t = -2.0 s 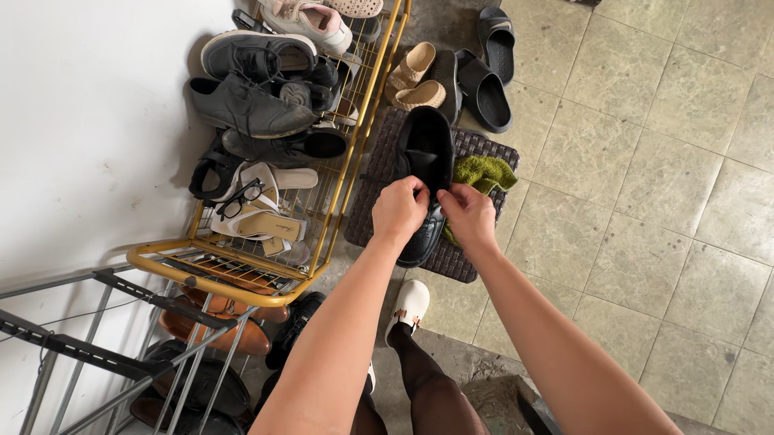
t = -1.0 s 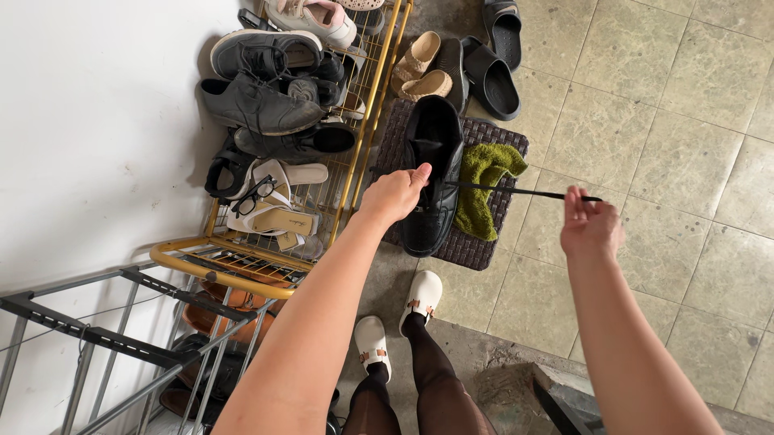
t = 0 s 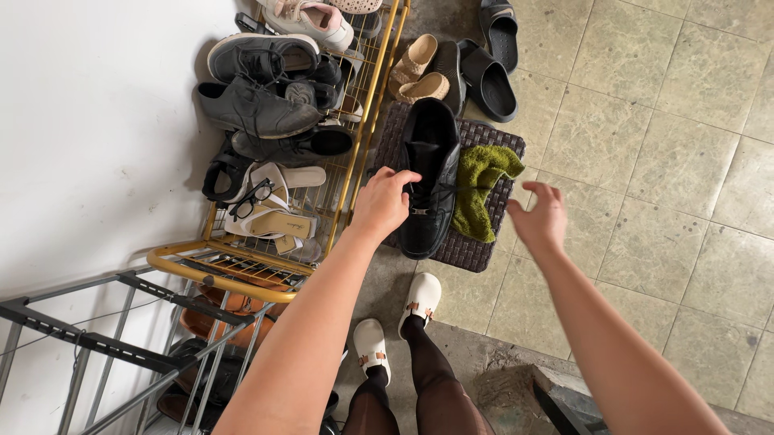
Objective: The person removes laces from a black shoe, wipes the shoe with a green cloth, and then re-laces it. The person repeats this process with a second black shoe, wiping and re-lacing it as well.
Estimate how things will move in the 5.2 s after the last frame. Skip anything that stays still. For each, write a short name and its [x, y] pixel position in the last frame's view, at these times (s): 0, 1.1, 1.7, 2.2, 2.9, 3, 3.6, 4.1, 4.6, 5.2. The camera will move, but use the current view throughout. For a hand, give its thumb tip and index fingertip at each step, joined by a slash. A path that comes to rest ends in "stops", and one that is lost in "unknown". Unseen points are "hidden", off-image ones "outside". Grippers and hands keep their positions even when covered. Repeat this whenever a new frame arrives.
black leather sneaker: [431, 178] [428, 178] [429, 177] [428, 174] [308, 386] [291, 424] outside outside outside outside
black shoelace: [433, 193] [428, 191] [425, 190] [425, 195] [318, 402] outside outside outside outside outside
left hand: [404, 196]/[416, 177] [405, 183]/[402, 178] [398, 186]/[402, 181] [384, 223]/[377, 211] [298, 393]/[270, 362] outside/[260, 400] outside outside outside outside
right hand: [511, 202]/[525, 187] [447, 189]/[452, 181] [439, 175]/[461, 173] [453, 165]/[463, 142] [300, 373]/[300, 331] [276, 422]/[274, 373] outside outside outside outside

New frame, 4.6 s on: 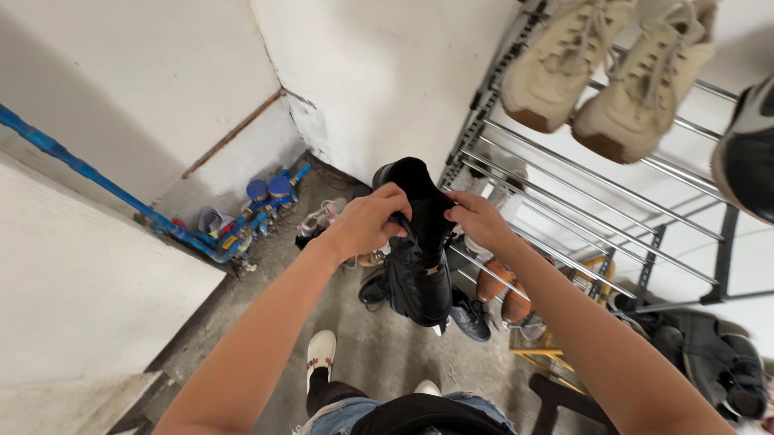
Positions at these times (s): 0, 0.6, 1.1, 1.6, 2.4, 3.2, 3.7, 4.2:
black leather sneaker: [417, 240] [321, 209] [268, 161] [288, 142] [243, 171] [213, 180] [198, 167] [191, 161]
black shoelace: [424, 253] [329, 211] [289, 169] [315, 139] [308, 127] [271, 119] [204, 170] [198, 164]
left hand: [400, 234]/[404, 216] [298, 197]/[299, 199] [245, 165]/[249, 164] [269, 147]/[272, 145] [224, 164]/[226, 168] [195, 163]/[198, 169] [171, 136]/[188, 156] [174, 156]/[177, 161]
right hand: [449, 213]/[441, 199] [349, 191]/[349, 198] [319, 165]/[325, 167] [320, 117]/[319, 120] [361, 86]/[355, 86] [326, 62]/[326, 48] [205, 167]/[184, 157] [199, 143]/[191, 139]

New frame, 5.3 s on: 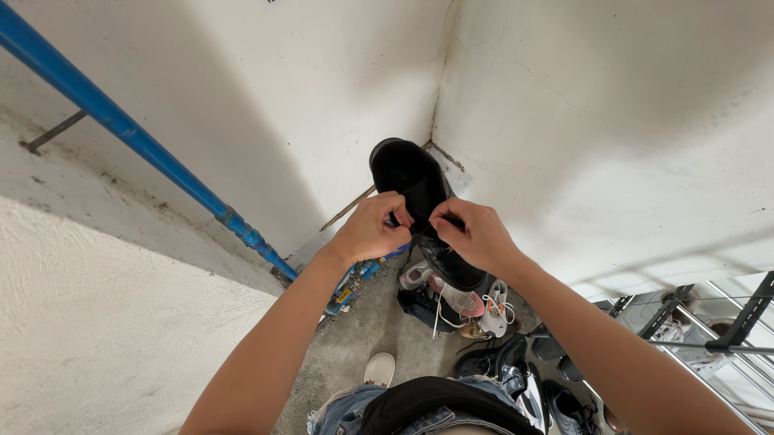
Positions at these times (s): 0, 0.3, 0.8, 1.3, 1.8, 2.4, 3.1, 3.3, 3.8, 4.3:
black leather sneaker: [427, 215] [424, 214] [428, 215] [434, 219] [428, 217] [432, 218] [402, 202] [426, 198] [429, 198] [428, 217]
black shoelace: [429, 232] [426, 229] [429, 229] [441, 230] [426, 226] [422, 226] [410, 206] [427, 209] [423, 210] [437, 219]
left hand: [404, 231]/[400, 229] [404, 234]/[400, 230] [408, 230]/[406, 225] [423, 232]/[435, 225] [417, 210]/[417, 202] [412, 192]/[416, 190] [386, 204]/[390, 200] [411, 202]/[414, 198] [412, 198]/[416, 193] [411, 211]/[411, 210]
right hand: [437, 223]/[436, 220] [435, 218]/[434, 210] [432, 218]/[433, 215] [443, 221]/[442, 215] [439, 234]/[428, 207] [422, 212]/[421, 191] [468, 268]/[469, 260] [430, 227]/[440, 213] [420, 236]/[430, 236] [450, 209]/[444, 201]

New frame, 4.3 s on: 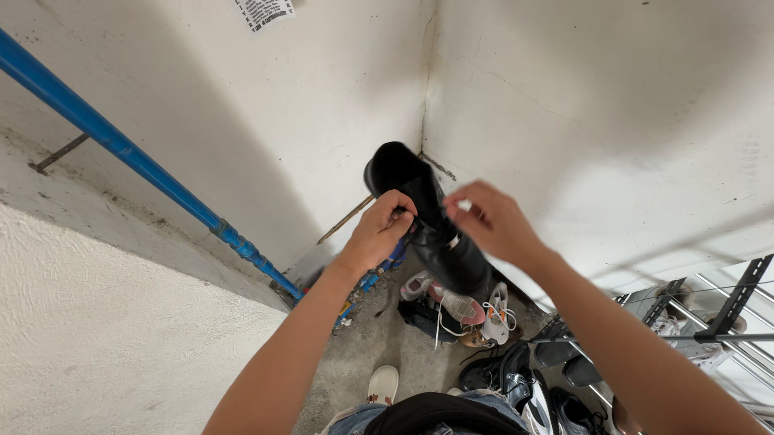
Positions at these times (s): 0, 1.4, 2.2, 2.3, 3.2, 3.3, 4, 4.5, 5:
black leather sneaker: [428, 221] [443, 224] [457, 240] [459, 241] [423, 197] [420, 197] [420, 190] [389, 191] [395, 211]
black shoelace: [438, 224] [438, 241] [452, 250] [454, 248] [424, 221] [424, 226] [429, 243] [428, 237] [442, 248]
left hand: [411, 215]/[412, 214] [408, 233]/[421, 225] [466, 239]/[457, 215] [465, 230]/[456, 209] [388, 181]/[405, 188] [389, 184]/[403, 187] [403, 184]/[409, 189] [373, 181]/[378, 189] [379, 198]/[382, 209]
right hand: [450, 213]/[444, 205] [460, 230]/[468, 212] [474, 226]/[473, 208] [472, 219]/[468, 197] [427, 221]/[438, 217] [425, 223]/[438, 218] [433, 227]/[429, 232] [457, 251]/[456, 253] [466, 262]/[450, 257]

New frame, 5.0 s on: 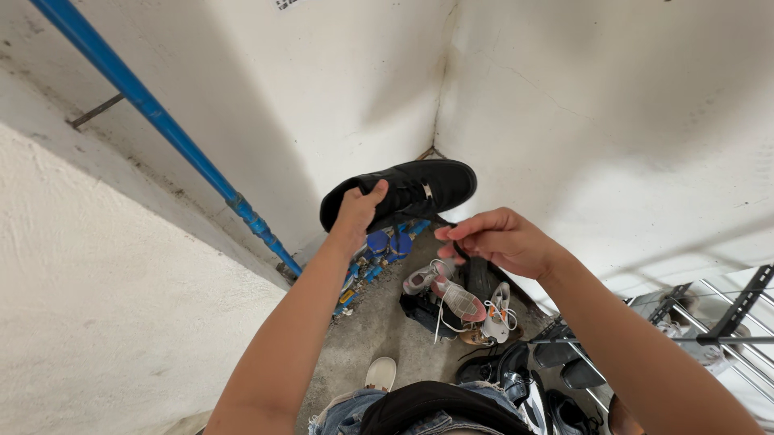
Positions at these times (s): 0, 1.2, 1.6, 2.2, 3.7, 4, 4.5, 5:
black leather sneaker: [400, 195] [378, 230] [361, 239] [423, 228] [546, 194] [556, 195] [557, 185] [550, 182]
black shoelace: [446, 227] [488, 200] [490, 206] [481, 253] [559, 224] [559, 222] [558, 206] [546, 203]
left hand: [386, 180]/[387, 193] [364, 212]/[353, 221] [352, 221]/[344, 231] [404, 197]/[415, 215] [542, 189]/[549, 198] [544, 188]/[553, 198] [536, 183]/[542, 187] [527, 186]/[530, 190]
right hand: [468, 242]/[453, 236] [542, 161]/[524, 160] [575, 155]/[560, 158] [504, 195]/[497, 204] [562, 233]/[560, 234] [559, 230]/[554, 231] [558, 209]/[552, 210] [543, 207]/[539, 207]

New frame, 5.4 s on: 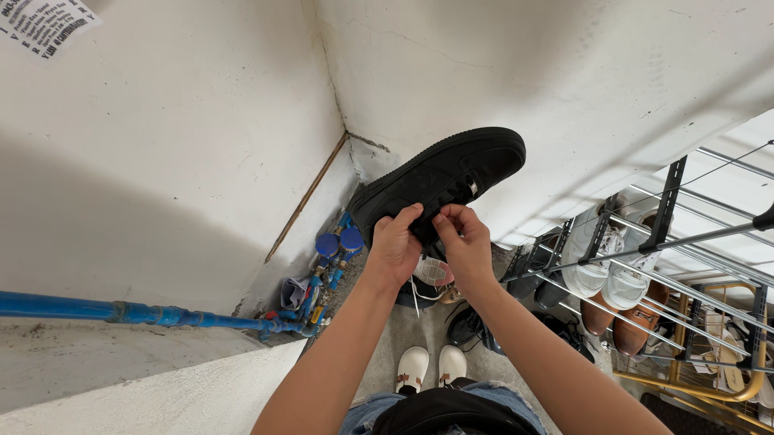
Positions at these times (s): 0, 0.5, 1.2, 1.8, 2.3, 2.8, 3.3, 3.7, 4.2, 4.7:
black leather sneaker: [439, 185] [444, 193] [444, 238] [487, 262] [554, 270] [574, 279] [595, 293] [640, 255] [669, 251] [762, 218]
black shoelace: [444, 208] [453, 208] [454, 246] [485, 261] [563, 269] [664, 264] [598, 293] [615, 283] [655, 269] [754, 230]
left hand: [416, 207]/[422, 204] [426, 206]/[435, 207] [453, 209]/[441, 224] [516, 220]/[501, 225] [596, 246]/[567, 236] [621, 249]/[600, 244] [630, 294]/[620, 272] [666, 224]/[650, 202] [668, 245]/[645, 172] outside/[771, 177]
right hand: [438, 218]/[438, 215] [450, 216]/[457, 207] [459, 218]/[463, 216] [714, 231]/[712, 226] [588, 266]/[597, 247] [713, 249]/[698, 253] [606, 310]/[632, 232] [637, 292]/[662, 249] [708, 261]/[735, 231] outside

